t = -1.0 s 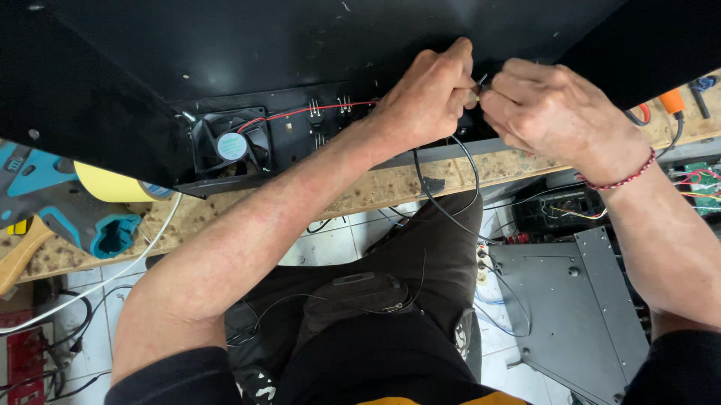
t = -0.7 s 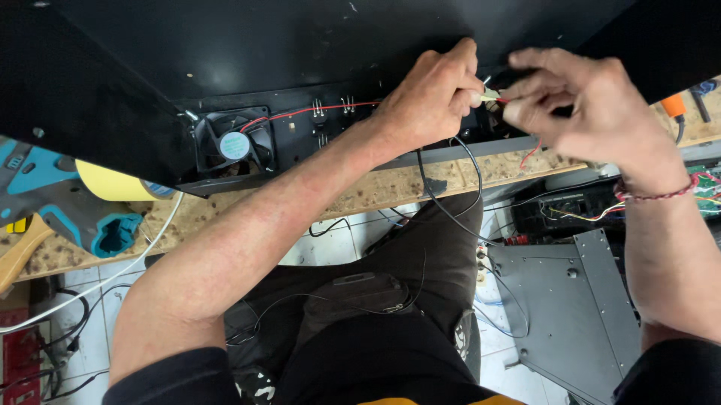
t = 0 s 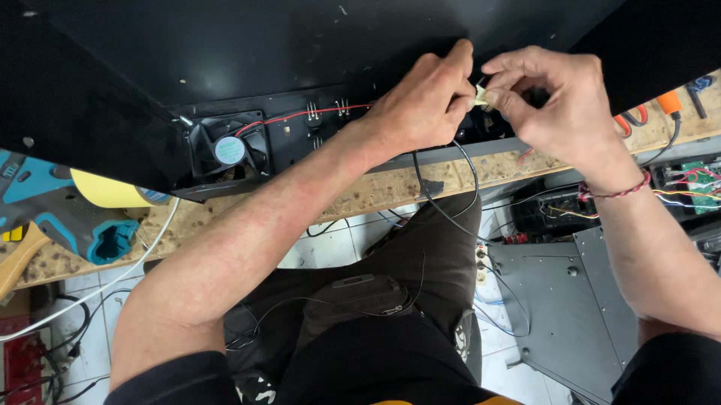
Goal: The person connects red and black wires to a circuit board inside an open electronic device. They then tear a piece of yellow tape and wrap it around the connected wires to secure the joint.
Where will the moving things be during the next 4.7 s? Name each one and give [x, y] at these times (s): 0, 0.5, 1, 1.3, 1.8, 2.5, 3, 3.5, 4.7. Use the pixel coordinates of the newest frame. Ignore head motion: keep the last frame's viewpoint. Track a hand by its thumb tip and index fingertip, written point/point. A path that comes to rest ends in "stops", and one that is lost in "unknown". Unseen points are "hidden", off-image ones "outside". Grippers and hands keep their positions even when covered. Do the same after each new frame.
small piece of yellow tape: [481, 98] [478, 105] [469, 107] [473, 99] [466, 102] [474, 98] [470, 105] [469, 101] [476, 96]
joined red and black wires: [473, 100] [490, 108] [462, 107] [467, 100] [462, 102] [465, 99] [467, 106] [465, 103] [473, 99]
left hand: [456, 97]/[463, 84] [462, 92]/[462, 83] [451, 97]/[471, 70] [454, 95]/[463, 85] [448, 96]/[456, 85] [453, 102]/[461, 81] [460, 100]/[467, 65] [458, 98]/[462, 68] [468, 101]/[472, 65]
right hand: [488, 90]/[484, 75] [529, 58]/[511, 65] [482, 105]/[490, 116] [483, 103]/[504, 113] [479, 105]/[491, 105] [505, 100]/[496, 90] [475, 104]/[470, 120] [484, 103]/[479, 96] [490, 95]/[501, 108]

